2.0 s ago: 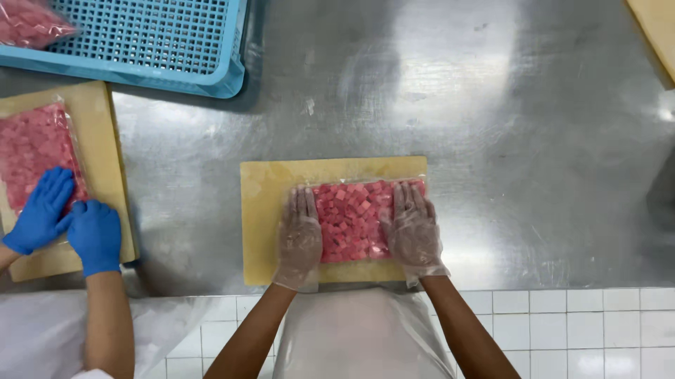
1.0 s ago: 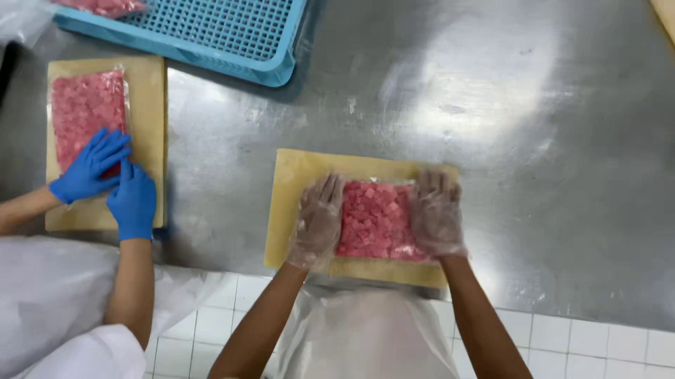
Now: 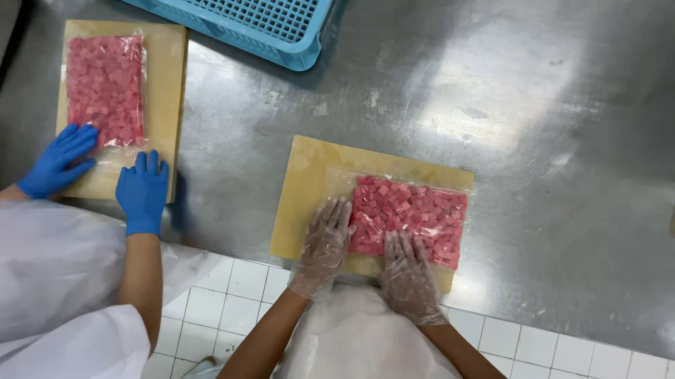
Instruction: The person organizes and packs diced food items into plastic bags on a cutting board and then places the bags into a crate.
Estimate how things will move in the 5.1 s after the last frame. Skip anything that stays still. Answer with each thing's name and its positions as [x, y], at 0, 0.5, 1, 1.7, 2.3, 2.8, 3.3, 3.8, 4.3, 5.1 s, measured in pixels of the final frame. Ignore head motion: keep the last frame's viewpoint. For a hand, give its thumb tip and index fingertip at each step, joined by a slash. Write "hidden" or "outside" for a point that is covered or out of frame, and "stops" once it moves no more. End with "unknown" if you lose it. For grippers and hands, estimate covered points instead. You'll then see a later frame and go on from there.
clear bag of diced pink fish: [404, 220] [404, 216] [404, 215] [404, 220] [405, 217] [403, 215] [403, 216] [403, 217] [403, 217] [390, 217]
left hand: [353, 224]/[349, 200] [354, 225]/[351, 200] [348, 226]/[348, 200] [349, 224]/[348, 199] [348, 212]/[349, 186] [345, 200]/[355, 172] [348, 197]/[350, 173] [344, 202]/[353, 174] [340, 208]/[353, 174] [335, 226]/[336, 199]
right hand: [376, 267]/[387, 232] [371, 280]/[371, 233] [378, 273]/[375, 237] [364, 256]/[387, 215] [360, 251]/[382, 203] [380, 214]/[410, 181] [405, 227]/[446, 203] [411, 233]/[442, 204] [403, 236]/[447, 196] [336, 167]/[338, 157]

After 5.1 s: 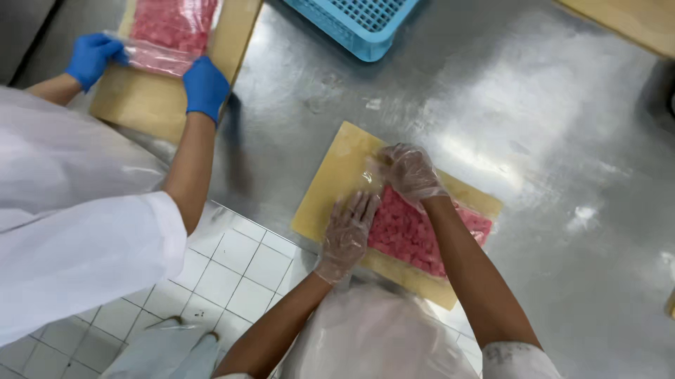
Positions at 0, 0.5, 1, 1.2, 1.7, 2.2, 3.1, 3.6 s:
clear bag of diced pink fish: [422, 230] [417, 235] [419, 236] [422, 235] [429, 232] [426, 231] [439, 239] [446, 145]
left hand: [363, 225]/[373, 199] [341, 227]/[338, 223] [353, 242]/[352, 255] [374, 245]/[359, 249] [396, 262]/[379, 232] [393, 225]/[371, 204] [420, 224]/[400, 198] [411, 127]/[390, 99]
right hand: [383, 169]/[387, 159] [368, 172]/[371, 162] [375, 172]/[381, 169] [382, 180]/[386, 177] [404, 182]/[412, 175] [464, 215]/[474, 213] [489, 249]/[483, 253] [525, 151]/[509, 163]

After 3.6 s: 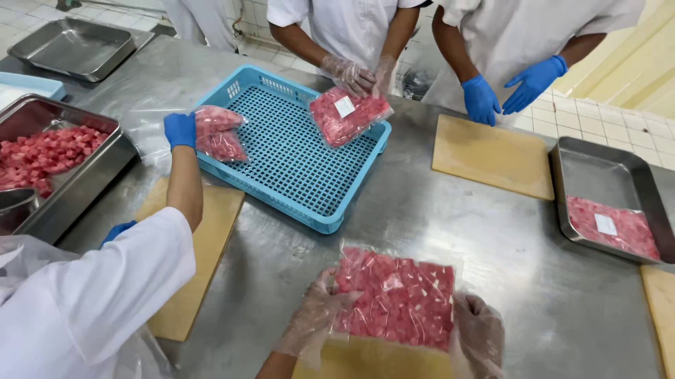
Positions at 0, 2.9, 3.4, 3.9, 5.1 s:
clear bag of diced pink fish: [219, 145] [233, 137] [250, 160] [271, 176] outside
left hand: [363, 293]/[344, 267] [208, 124]/[203, 144] [238, 151]/[248, 152] [262, 171]/[269, 174] outside/[428, 369]
right hand: [457, 293]/[451, 303] [182, 262]/[189, 264] [159, 276]/[162, 266] [458, 293]/[461, 299] outside

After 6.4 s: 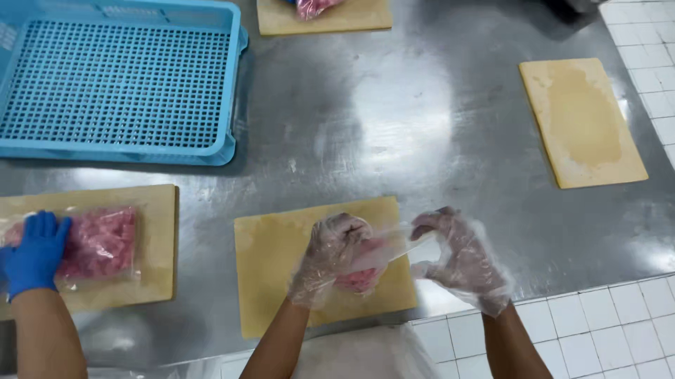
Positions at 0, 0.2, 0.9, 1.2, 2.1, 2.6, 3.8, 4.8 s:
clear bag of diced pink fish: [364, 263] [361, 266] [355, 279] [305, 292] [407, 241] [413, 208] [344, 263] [358, 259]
left hand: [372, 230]/[374, 237] [357, 242]/[359, 247] [317, 271]/[321, 272] [222, 293]/[209, 293] [397, 253]/[400, 264] [226, 236]/[220, 221] [307, 252]/[296, 251] [312, 258]/[302, 266]
right hand: [414, 254]/[406, 229] [415, 258]/[422, 233] [420, 287]/[413, 259] [373, 273]/[366, 273] [471, 207]/[475, 191] [469, 232]/[486, 217] [351, 245]/[368, 228] [310, 268]/[324, 226]

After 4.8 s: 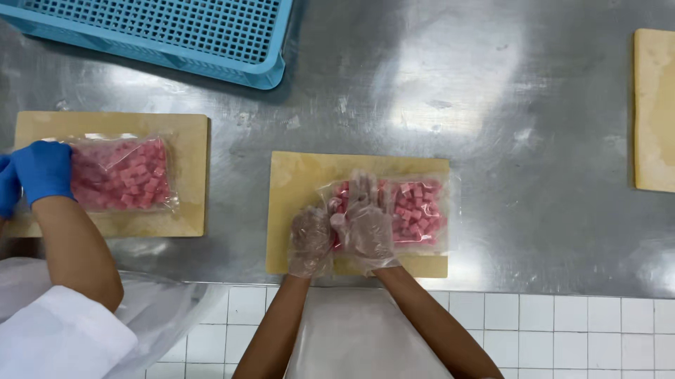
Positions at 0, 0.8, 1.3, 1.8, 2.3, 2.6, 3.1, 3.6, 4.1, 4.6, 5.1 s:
left hand: [337, 203]/[324, 210] [327, 201]/[327, 207] [320, 202]/[313, 210] [327, 196]/[310, 208] [330, 199]/[315, 210] [326, 202]/[317, 209] [310, 202]/[316, 211] [326, 194]/[304, 206] [330, 202]/[306, 215] [335, 200]/[315, 209] [333, 202]/[315, 216]
right hand: [337, 213]/[360, 172] [323, 224]/[350, 177] [384, 209]/[411, 173] [365, 230]/[395, 185] [317, 247]/[341, 201] [315, 265]/[332, 210] [309, 237]/[346, 200] [306, 268]/[341, 206] [322, 249]/[349, 205] [325, 234]/[355, 191] [337, 212]/[372, 174]

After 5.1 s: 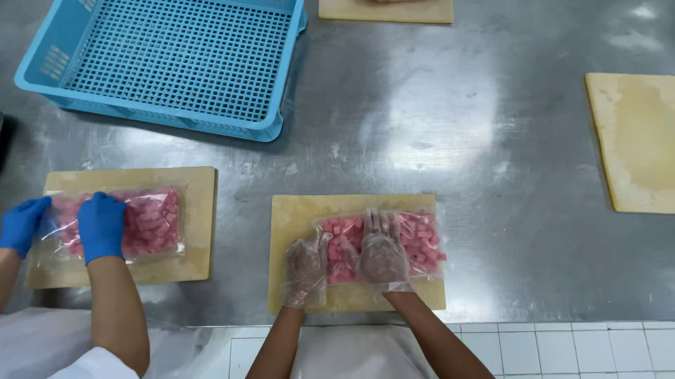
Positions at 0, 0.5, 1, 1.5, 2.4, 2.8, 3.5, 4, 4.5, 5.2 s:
right hand: [338, 247]/[369, 211] [343, 233]/[374, 211] [364, 244]/[384, 214] [384, 243]/[403, 225] [391, 255]/[415, 228] [372, 242]/[412, 223] [368, 247]/[396, 240] [390, 236]/[396, 214] [400, 243]/[421, 219] [426, 225]/[450, 208]

